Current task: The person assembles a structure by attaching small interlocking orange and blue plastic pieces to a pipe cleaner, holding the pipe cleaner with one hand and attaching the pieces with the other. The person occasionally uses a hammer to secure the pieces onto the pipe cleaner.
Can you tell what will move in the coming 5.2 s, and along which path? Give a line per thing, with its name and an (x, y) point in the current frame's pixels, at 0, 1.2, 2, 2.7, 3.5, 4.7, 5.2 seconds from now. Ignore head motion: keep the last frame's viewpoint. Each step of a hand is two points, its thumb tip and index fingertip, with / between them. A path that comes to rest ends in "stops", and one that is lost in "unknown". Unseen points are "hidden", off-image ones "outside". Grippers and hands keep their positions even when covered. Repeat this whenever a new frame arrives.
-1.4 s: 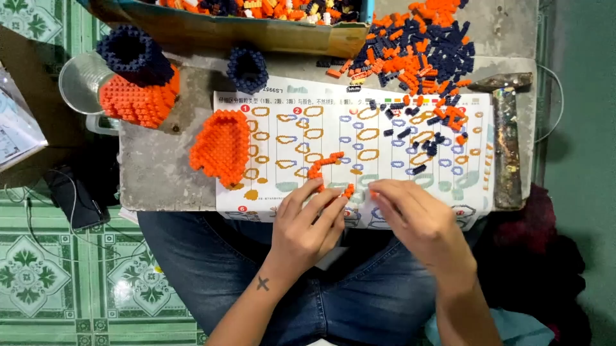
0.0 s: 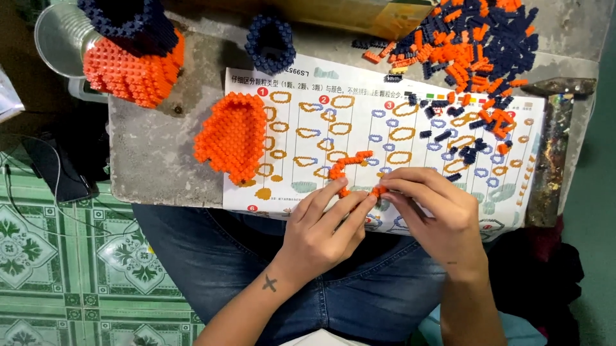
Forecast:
small orange brick: hidden hidden (403, 196) (387, 183) (386, 181) (387, 179) hidden
right hand: (388, 187)/(384, 184) (391, 190)/(386, 173) (402, 204)/(406, 191) (395, 196)/(394, 181) (396, 195)/(392, 177) (396, 196)/(391, 178) (397, 196)/(394, 194)

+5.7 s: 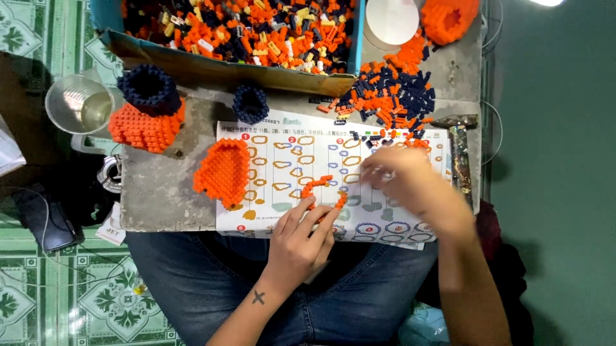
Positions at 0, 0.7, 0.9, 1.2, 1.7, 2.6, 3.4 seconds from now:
small orange brick: hidden (400, 123) (377, 161) (353, 199) (353, 205) (338, 194) (337, 193)
right hand: (368, 187)/(362, 170) (406, 127)/(406, 119) (382, 169)/(378, 157) (356, 200)/(352, 194) (356, 204)/(352, 201) (351, 194)/(342, 193) (349, 192)/(338, 190)

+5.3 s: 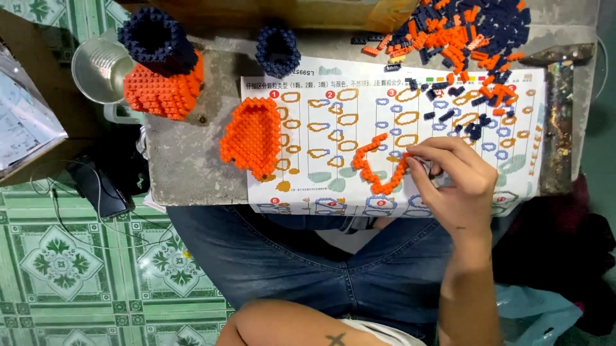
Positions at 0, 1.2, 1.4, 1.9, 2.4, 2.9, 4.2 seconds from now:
curved chain of orange interlocking bricks: (379, 169) (412, 193) (409, 190) (410, 190) (409, 190) (409, 190) (399, 192)
small navy brick: hidden (442, 95) (413, 154) (401, 156) (399, 157) (398, 154) (403, 158)
left hand: outside (392, 187)/(396, 169) (388, 186)/(392, 167) (388, 178)/(389, 162) (386, 178)/(388, 162) (384, 180)/(388, 163) (373, 186)/(385, 159)
right hand: (409, 151)/(409, 145) (451, 107)/(449, 91) (422, 169)/(421, 152) (415, 173)/(410, 158) (414, 174)/(408, 161) (415, 174)/(404, 156) (442, 169)/(440, 155)

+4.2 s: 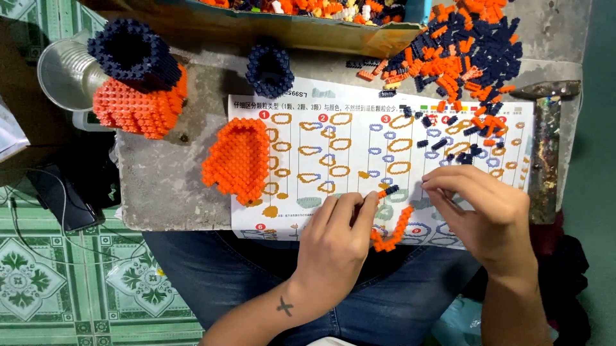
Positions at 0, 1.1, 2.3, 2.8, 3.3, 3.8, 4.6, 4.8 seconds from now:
curved chain of orange interlocking bricks: (387, 224) (376, 214) (361, 193) (360, 193) (367, 201) (384, 217) (388, 215) (389, 216)
small navy brick: (422, 185) (407, 188) (396, 197) (393, 194) (392, 190) (388, 184) stops
small navy brick: hidden hidden hidden hidden hidden (452, 157) (402, 176) (402, 176)
left hand: (361, 216)/(373, 190) (401, 237)/(392, 194) (385, 223)/(388, 198) (385, 221)/(387, 195) (390, 230)/(386, 198) (401, 242)/(383, 197) (410, 246)/(383, 193) (408, 244)/(382, 193)
right hand: (429, 199)/(427, 186) (418, 202)/(414, 184) (409, 210)/(403, 194) (409, 213)/(400, 193) (404, 209)/(399, 190) (457, 170)/(455, 152) (411, 190)/(409, 177) (410, 188)/(410, 175)

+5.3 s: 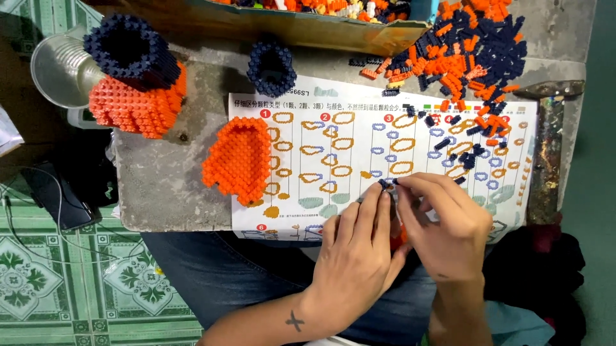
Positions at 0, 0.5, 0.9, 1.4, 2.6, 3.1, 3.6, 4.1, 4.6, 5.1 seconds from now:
curved chain of orange interlocking bricks: (392, 223) (392, 222) (392, 221) (395, 221) (395, 223) (397, 222) (396, 222) (397, 222) (393, 223) (371, 220)
left hand: (402, 248)/(382, 196) (399, 246)/(382, 193) (399, 242)/(381, 192) (398, 239)/(381, 193) (391, 235)/(381, 192) (391, 234)/(380, 190) (390, 230)/(379, 188) (387, 234)/(380, 190) (385, 197)/(374, 173) (371, 213)/(373, 192)
right hand: (403, 197)/(403, 181) (395, 197)/(398, 181) (393, 197)/(395, 183) (398, 196)/(398, 182) (397, 190)/(396, 176) (394, 191)/(396, 177) (396, 191)/(396, 177) (395, 187)/(396, 174) (410, 183)/(408, 162) (399, 190)/(400, 175)

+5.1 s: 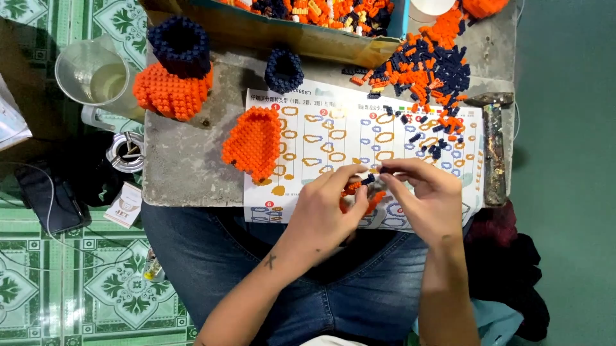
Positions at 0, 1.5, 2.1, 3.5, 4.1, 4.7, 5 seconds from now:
curved chain of orange interlocking bricks: (364, 195) (357, 185) (360, 204) (358, 202) (361, 198) (359, 205) (360, 199)
small navy brick: (385, 170) (372, 164) (376, 174) (372, 175) (375, 169) (372, 175) (375, 169)
right hand: (382, 177)/(383, 163) (379, 174)/(380, 162) (382, 186)/(380, 173) (377, 187)/(376, 177) (383, 182)/(384, 164) (378, 186)/(380, 170) (377, 177)/(382, 160)

